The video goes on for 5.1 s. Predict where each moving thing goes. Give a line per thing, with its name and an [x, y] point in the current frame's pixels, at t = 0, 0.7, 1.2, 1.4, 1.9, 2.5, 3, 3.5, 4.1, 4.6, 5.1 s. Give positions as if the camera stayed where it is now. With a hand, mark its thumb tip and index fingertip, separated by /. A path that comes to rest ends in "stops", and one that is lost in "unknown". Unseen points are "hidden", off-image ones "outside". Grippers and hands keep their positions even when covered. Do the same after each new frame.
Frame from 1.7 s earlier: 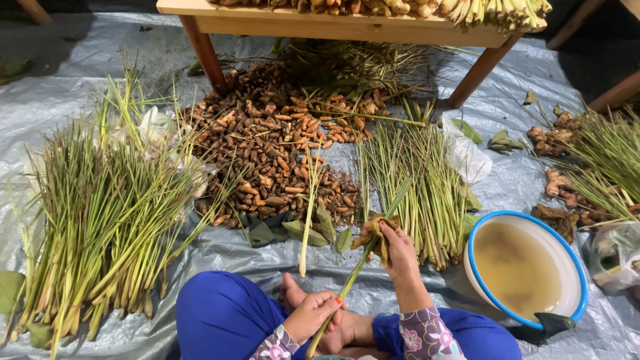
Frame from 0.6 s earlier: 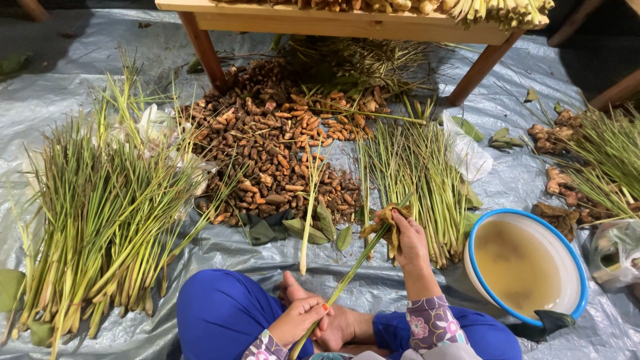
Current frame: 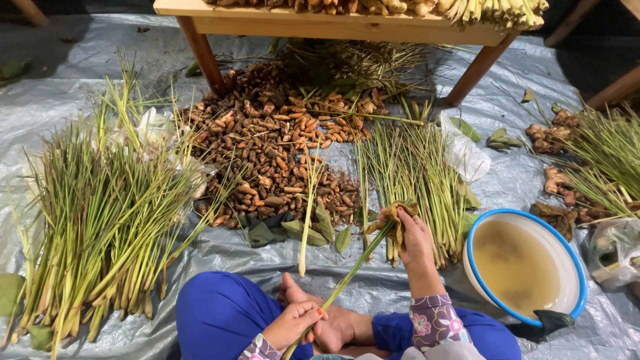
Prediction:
green lemongrass stalk: [340, 286] [332, 291] [328, 286] [326, 285] [340, 209] [338, 178] [339, 174] [345, 175] [341, 179] [349, 175] [351, 178]
brownish-yellow rag: [393, 224] [399, 220] [404, 213] [413, 212] [431, 223] [374, 261] [375, 261] [371, 270] [379, 267] [370, 270] [371, 272]
left hand: [322, 310]/[326, 320] [317, 309]/[323, 317] [310, 304]/[315, 311] [310, 301]/[316, 308] [328, 254]/[338, 254] [354, 225]/[359, 222] [358, 222]/[363, 220] [360, 221]/[364, 218] [370, 243]/[378, 242] [368, 241]/[373, 241] [370, 247]/[374, 244]
right hand: [399, 210]/[392, 208] [403, 208]/[400, 206] [408, 204]/[402, 202] [419, 203]/[415, 199] [444, 217]/[440, 203] [378, 257]/[371, 258] [381, 254]/[385, 235] [374, 261]/[370, 245] [386, 252]/[378, 247] [375, 260]/[371, 245] [381, 262]/[375, 251]

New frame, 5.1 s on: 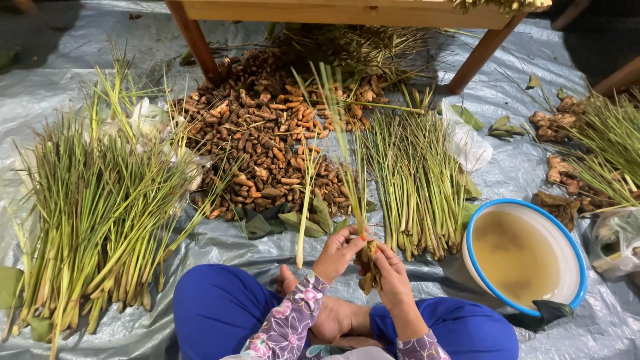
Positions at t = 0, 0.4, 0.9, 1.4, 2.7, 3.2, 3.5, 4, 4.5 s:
green lemongrass stalk: [347, 168] [359, 164] [377, 165] [371, 173] [372, 197] [379, 197] [377, 202] [380, 217] [376, 219]
brownish-yellow rag: [368, 264] [373, 250] [368, 253] [366, 251] [368, 249] stops
left hand: [366, 239]/[370, 235] [363, 245]/[362, 246] [364, 255]/[370, 246] [366, 257]/[371, 245] [368, 273]/[363, 273] [364, 259]/[362, 267] [371, 269]/[366, 272] [369, 285]/[359, 285] [369, 269]/[373, 271]
right hand: [377, 253]/[372, 243] [384, 245]/[379, 232] [370, 242]/[369, 234] [367, 243]/[371, 231] [366, 236]/[361, 233] [368, 235]/[364, 231] [368, 234]/[365, 232] [373, 231]/[369, 226] [369, 234]/[366, 232]

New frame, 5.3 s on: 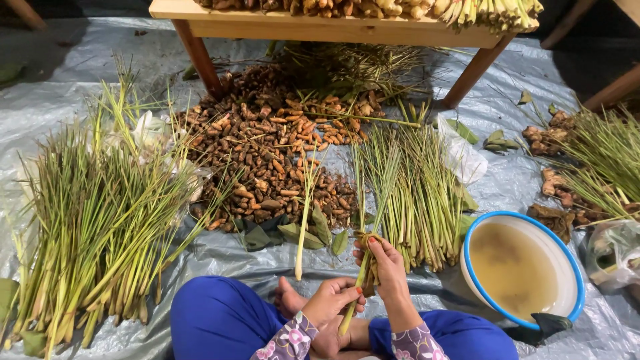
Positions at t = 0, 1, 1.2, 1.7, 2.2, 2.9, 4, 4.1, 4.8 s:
green lemongrass stalk: [372, 240] [367, 257] [366, 257] [364, 260] [360, 265] [358, 267] [353, 269] [352, 271] [347, 276]
brownish-yellow rag: [368, 257] [372, 251] [372, 250] [370, 254] [368, 253] [373, 246] [375, 241] stops
left hand: [360, 288]/[364, 288] [355, 302]/[358, 304] [352, 303]/[354, 307] [354, 291]/[361, 289] [353, 293]/[357, 295] [347, 299]/[351, 301] [339, 305]/[342, 305] [337, 305]/[340, 306] [333, 309]/[335, 311]
right hand: [370, 240]/[364, 238] [375, 234]/[371, 231] [374, 235]/[371, 231] [370, 240]/[367, 236] [370, 236]/[366, 233] [374, 231]/[371, 228] [377, 227]/[375, 223] stops

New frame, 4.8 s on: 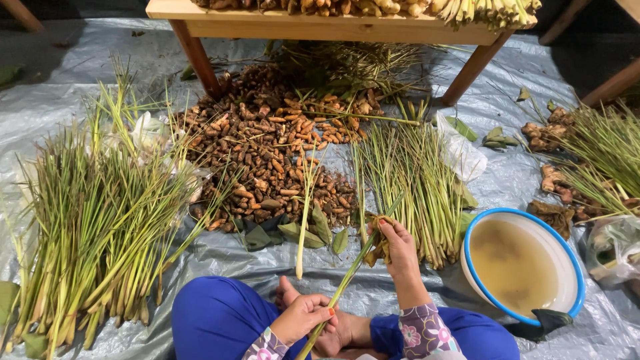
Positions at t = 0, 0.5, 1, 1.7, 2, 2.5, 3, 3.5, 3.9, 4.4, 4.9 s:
green lemongrass stalk: [349, 276] [346, 276] [344, 277] [340, 281] [339, 281] [317, 312] [321, 285] [344, 218] [354, 212] [340, 193] [361, 186]
brownish-yellow rag: [379, 239] [379, 235] [383, 232] [385, 227] [385, 227] [397, 223] [406, 219] [364, 250] [366, 251] [361, 274] [370, 268]
left hand: [335, 310]/[337, 311] [330, 311]/[332, 314] [328, 313]/[330, 316] [323, 318]/[326, 321] [320, 320]/[323, 322] [315, 327]/[316, 330] [314, 310]/[318, 311] [346, 250]/[347, 245] [358, 248]/[359, 243] [356, 223]/[354, 227] [357, 225]/[358, 220]
right hand: [381, 223]/[379, 219] [382, 220]/[380, 215] [383, 216]/[382, 213] [388, 211]/[386, 206] [388, 211]/[387, 206] [409, 205]/[401, 203] [422, 215]/[414, 213] [375, 237]/[368, 233] [367, 243]/[366, 232] [362, 267]/[365, 250] [373, 254]/[368, 247]

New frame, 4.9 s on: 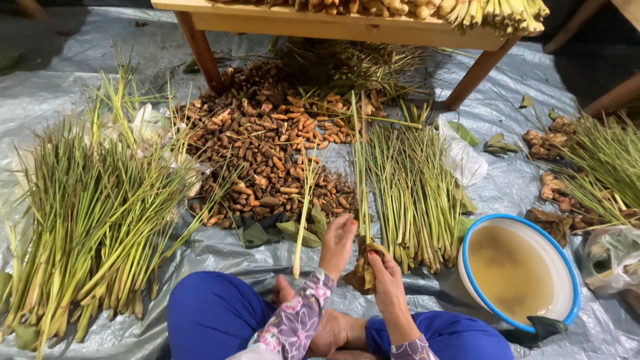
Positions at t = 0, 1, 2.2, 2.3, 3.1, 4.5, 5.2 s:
green lemongrass stalk: [361, 185] [386, 185] [378, 200] [378, 201] [376, 207] [372, 226] [373, 234]
left hand: [355, 225]/[356, 220] [365, 259]/[363, 255] [369, 283]/[367, 275] [367, 284]/[365, 277] [365, 272]/[366, 275] [363, 280]/[367, 280] [362, 289]/[362, 292]

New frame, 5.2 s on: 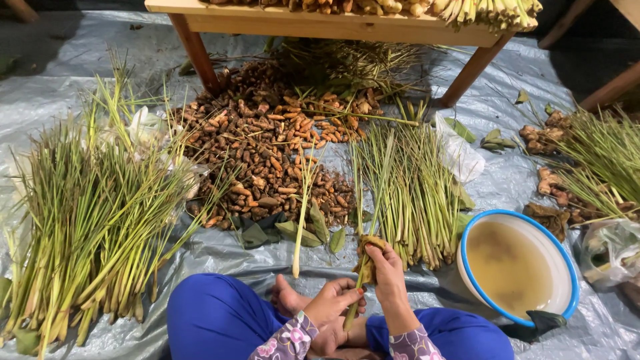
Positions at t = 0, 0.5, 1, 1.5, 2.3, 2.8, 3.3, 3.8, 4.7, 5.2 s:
green lemongrass stalk: [372, 235] [371, 239] [370, 242] [368, 249] [366, 260] [362, 262] [361, 264] [361, 266] [354, 279] [352, 282]
brownish-yellow rag: [370, 257] [369, 258] [368, 257] [373, 251] [376, 246] [377, 242] [377, 244] [379, 244] [386, 241] [385, 241]
left hand: [362, 290]/[363, 293] [359, 280]/[364, 295] [359, 284]/[369, 283] [361, 291]/[370, 287] [353, 298]/[362, 297] [346, 303]/[354, 304] [351, 291]/[357, 293] [351, 286]/[359, 287] [342, 300]/[349, 307] [338, 305]/[345, 310]
right hand: [367, 247]/[366, 243] [366, 247]/[367, 243] [365, 244]/[367, 240] [371, 237]/[373, 233] [374, 232]/[376, 228] [376, 228]/[378, 223] [378, 231]/[379, 226] [379, 231]/[381, 226] [387, 227]/[390, 223] [386, 226]/[388, 222]

